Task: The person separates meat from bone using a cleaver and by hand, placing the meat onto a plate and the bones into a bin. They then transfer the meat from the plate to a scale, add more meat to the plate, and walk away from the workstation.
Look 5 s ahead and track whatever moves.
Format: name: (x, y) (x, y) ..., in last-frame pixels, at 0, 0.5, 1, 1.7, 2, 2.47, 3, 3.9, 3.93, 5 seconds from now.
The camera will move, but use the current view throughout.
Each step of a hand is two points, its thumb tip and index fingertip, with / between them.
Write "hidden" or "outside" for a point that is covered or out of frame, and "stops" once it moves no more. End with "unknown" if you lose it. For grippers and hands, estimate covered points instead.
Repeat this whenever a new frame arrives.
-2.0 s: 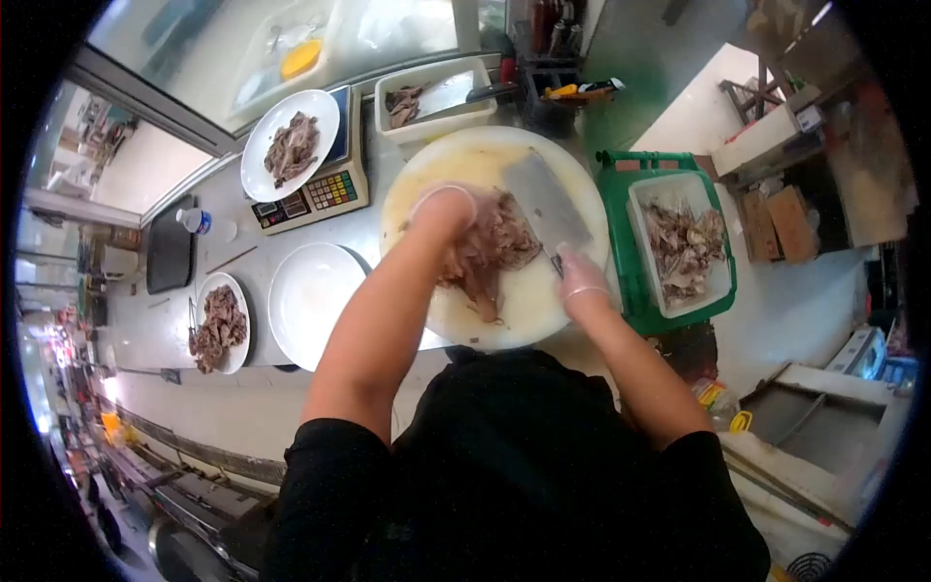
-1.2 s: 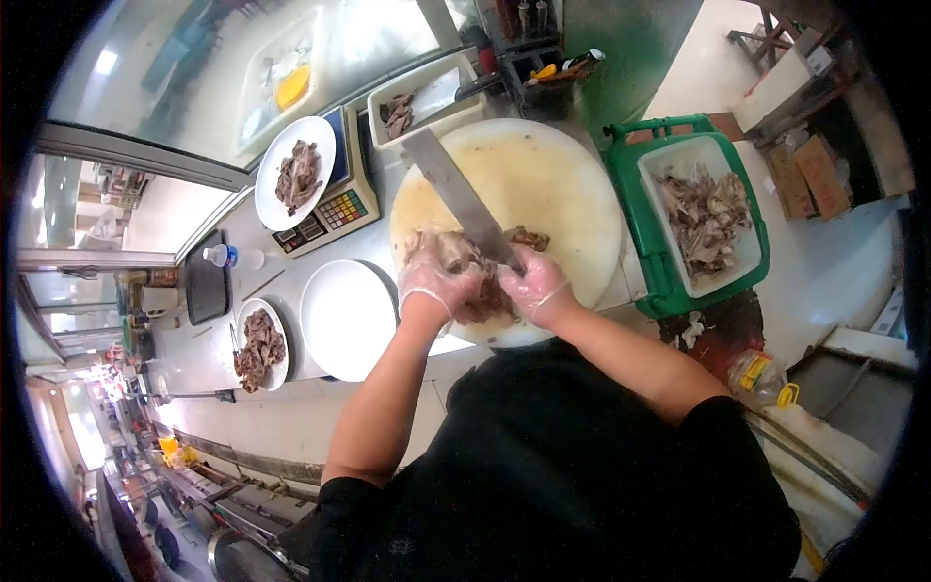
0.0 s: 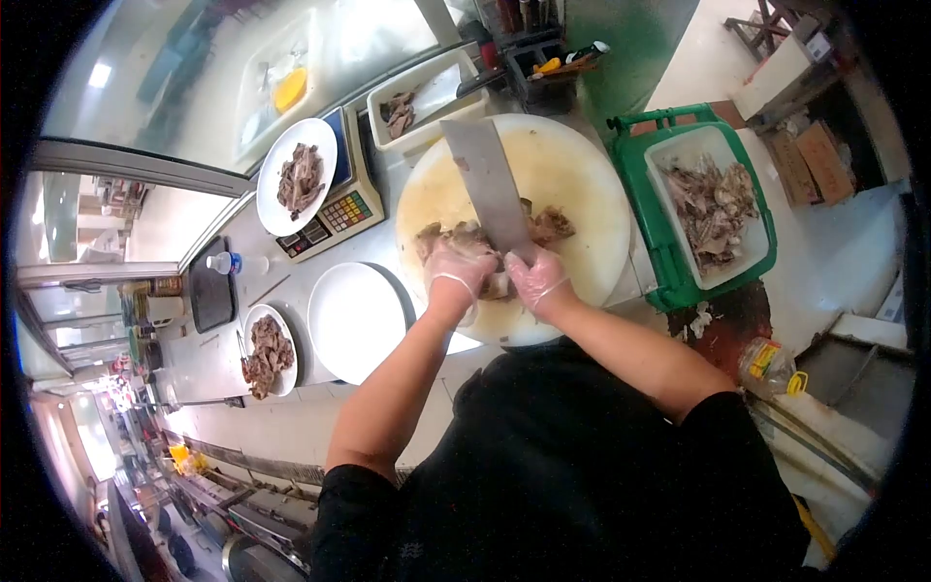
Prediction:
steel cleaver: (490, 189) (505, 198) (519, 189) (497, 196) (502, 193) (501, 213) (473, 226) (448, 228) (447, 227) (446, 242)
large meaty bone: (464, 250) (467, 252) (468, 258) (472, 260) (474, 260) (466, 261) (469, 265) stops
left hand: (489, 255)/(456, 246) (492, 267)/(453, 249) (485, 279)/(450, 245) (489, 282)/(442, 240) (484, 276)/(450, 245) (478, 274)/(460, 248) (477, 274)/(461, 251) (466, 274)/(466, 256) (466, 274)/(465, 255) (460, 275)/(462, 267)
right hand: (508, 257)/(508, 258) (510, 264)/(510, 264) (515, 257)/(522, 273) (515, 263)/(518, 265) (513, 260)/(515, 265) (507, 278)/(511, 284) (508, 279)/(508, 270) (501, 274)/(499, 263) (501, 274)/(499, 263) (499, 270)/(498, 253)

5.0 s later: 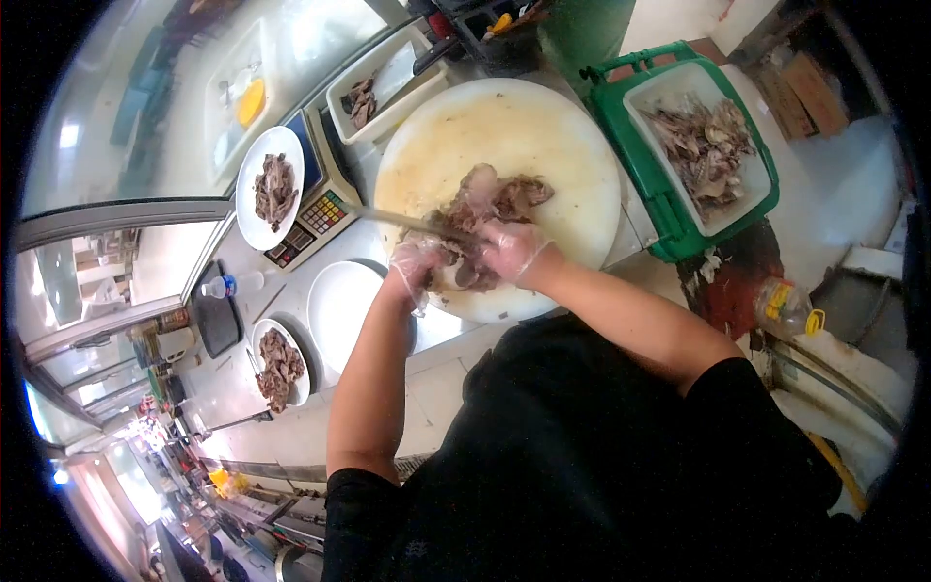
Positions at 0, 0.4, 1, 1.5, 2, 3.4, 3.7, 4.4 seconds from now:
steel cleaver: (422, 227) (451, 176) (452, 179) (453, 177) (450, 177) (452, 190) (466, 199) (472, 196)
left hand: (444, 258)/(446, 249) (450, 260)/(439, 242) (452, 262)/(441, 236) (450, 271)/(446, 242) (447, 274)/(449, 250) (460, 282)/(457, 260) (458, 269)/(460, 249) (440, 271)/(453, 243)
right hand: (482, 247)/(479, 229) (485, 239)/(485, 238) (485, 245)/(495, 251) (483, 243)/(492, 238) (488, 245)/(490, 240) (499, 256)/(506, 245) (506, 263)/(508, 256) (509, 263)/(512, 251)

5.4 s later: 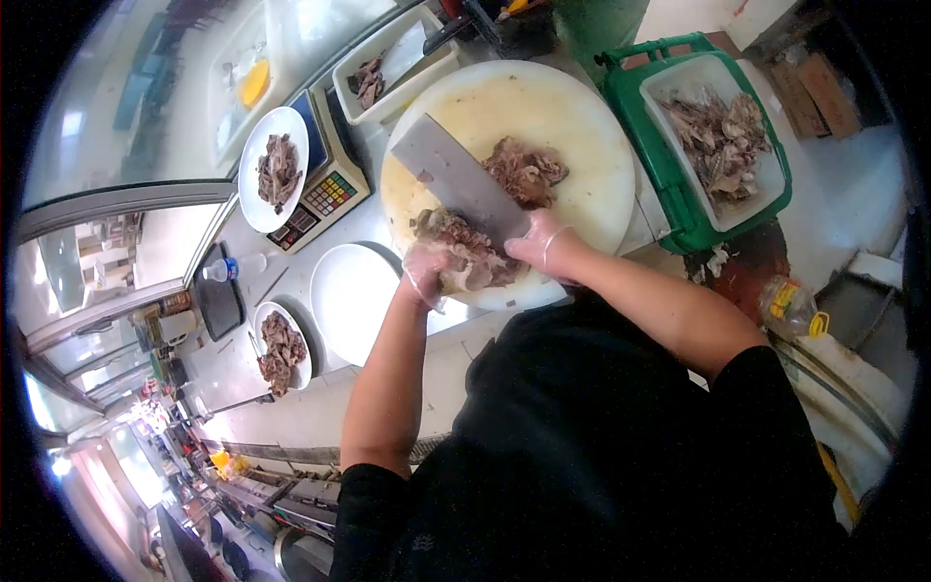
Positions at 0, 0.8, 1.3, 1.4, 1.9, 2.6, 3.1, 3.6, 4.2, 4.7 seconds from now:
steel cleaver: (464, 185) (444, 196) (493, 172) (504, 171) (504, 170) (497, 209) (543, 226) (548, 225) (552, 231) (550, 240)
large meaty bone: (461, 249) (460, 246) (450, 233) (451, 230) (455, 227) (458, 239) (451, 253) (457, 244) stops
left hand: (452, 263)/(461, 230) (466, 260)/(469, 246) (467, 269)/(462, 232) (483, 272)/(437, 218) (463, 267)/(452, 221) (472, 279)/(412, 241) (466, 274)/(433, 257) (455, 239)/(431, 238) (464, 251)/(431, 235) (465, 273)/(423, 245)
right hand: (510, 245)/(518, 232) (506, 246)/(504, 225) (527, 243)/(533, 235) (533, 245)/(538, 238) (547, 238)/(549, 224) (577, 203)/(578, 195) (616, 229)/(616, 217) (603, 238)/(622, 235) (613, 245)/(629, 231) (609, 257)/(619, 237)

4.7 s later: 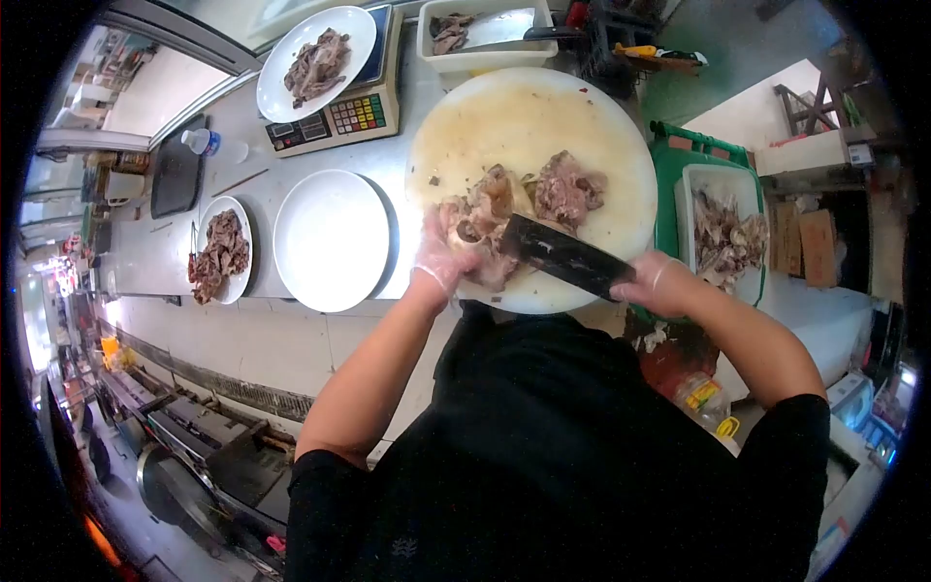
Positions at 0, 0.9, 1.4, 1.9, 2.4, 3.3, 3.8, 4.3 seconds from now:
left hand: (482, 253)/(443, 208) (484, 264)/(441, 207) (485, 255)/(443, 202) (479, 263)/(438, 205) (483, 264)/(439, 205) (466, 249)/(452, 223) (465, 252)/(457, 214) (463, 261)/(455, 209)
right hand: (618, 295)/(628, 281) (610, 278)/(624, 273) (605, 296)/(628, 293) (606, 286)/(623, 277) (603, 288)/(622, 281) (596, 294)/(602, 289) (599, 303)/(612, 306) (594, 304)/(619, 309)

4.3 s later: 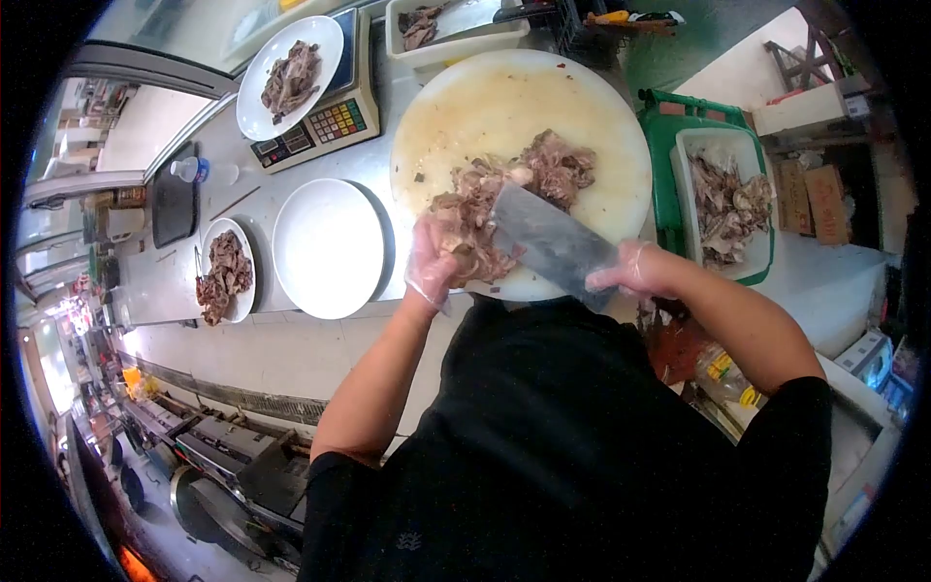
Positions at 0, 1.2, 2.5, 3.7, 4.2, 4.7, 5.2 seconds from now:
steel cleaver: (554, 244) (540, 250) (519, 193) (529, 191) (515, 198) (417, 197) outside
large meaty bone: (470, 231) (450, 240) (379, 279) (420, 212) (431, 244) (432, 249) (438, 246)
pile of cut meat: (554, 167) (554, 167) (525, 155) (537, 143) stops
left hand: (450, 256)/(440, 203) (427, 237)/(435, 208) (343, 233)/(401, 225) (431, 229)/(385, 184) (460, 263)/(427, 233) (447, 271)/(435, 233) (457, 268)/(425, 232)
right hand: (592, 286)/(620, 289) (585, 291)/(608, 289) (570, 228)/(581, 230) (566, 235)/(579, 236) (553, 241)/(563, 240) (471, 250)/(486, 251) (461, 243)/(469, 228)

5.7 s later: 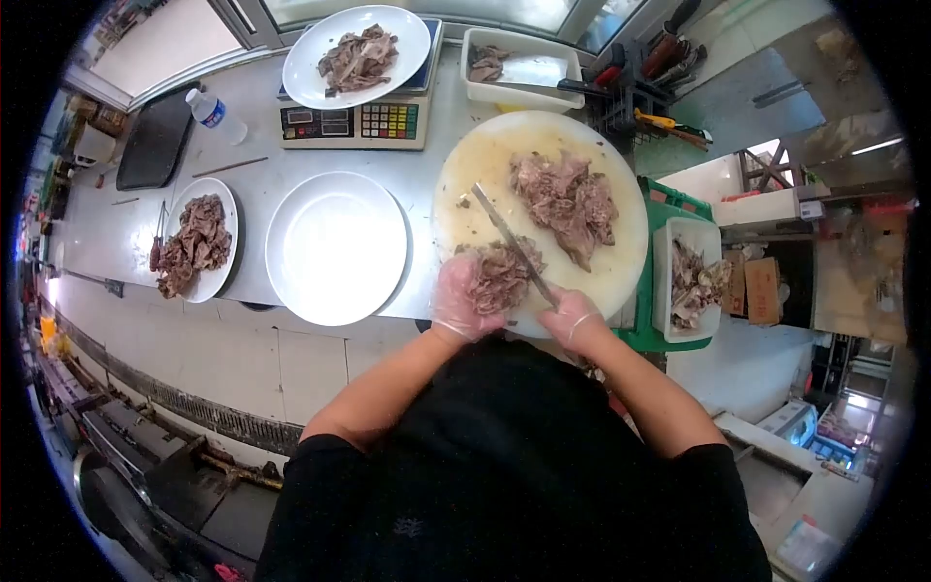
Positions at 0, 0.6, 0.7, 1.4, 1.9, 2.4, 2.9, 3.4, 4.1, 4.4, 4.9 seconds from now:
steel cleaver: (512, 243) (540, 226) (578, 216) (633, 277) (629, 305) (590, 300) (570, 301) (571, 284) (528, 231) (570, 211) (584, 221)
large meaty bone: (500, 275) (497, 274) (503, 271) (495, 132) (568, 122) stops
pile of cut meat: (566, 201) (566, 201) (566, 201) (566, 201) (566, 201) (566, 201) (566, 201) (566, 201) (583, 211) (590, 205) (600, 206)
boneless piece of meat: hidden hidden hidden hidden (547, 187) (527, 223) (522, 232) (513, 266) (511, 270) (522, 239) (513, 235)
left hand: (503, 316)/(486, 259) (502, 303)/(484, 257) (499, 302)/(480, 256) (511, 161)/(460, 115) (558, 162)/(538, 139) (530, 220)/(509, 207) (516, 212)/(533, 195) (515, 266)/(488, 250) (510, 272)/(495, 260) (525, 242)/(506, 235) (501, 250)/(505, 248)
right hand: (534, 315)/(539, 283) (574, 304)/(575, 307) (596, 299)/(592, 297) (618, 342)/(621, 330) (621, 363)/(625, 349) (618, 359)/(618, 330) (612, 358)/(604, 331) (596, 336)/(593, 323) (575, 279)/(566, 268) (601, 253)/(602, 268) (614, 252)/(605, 267)

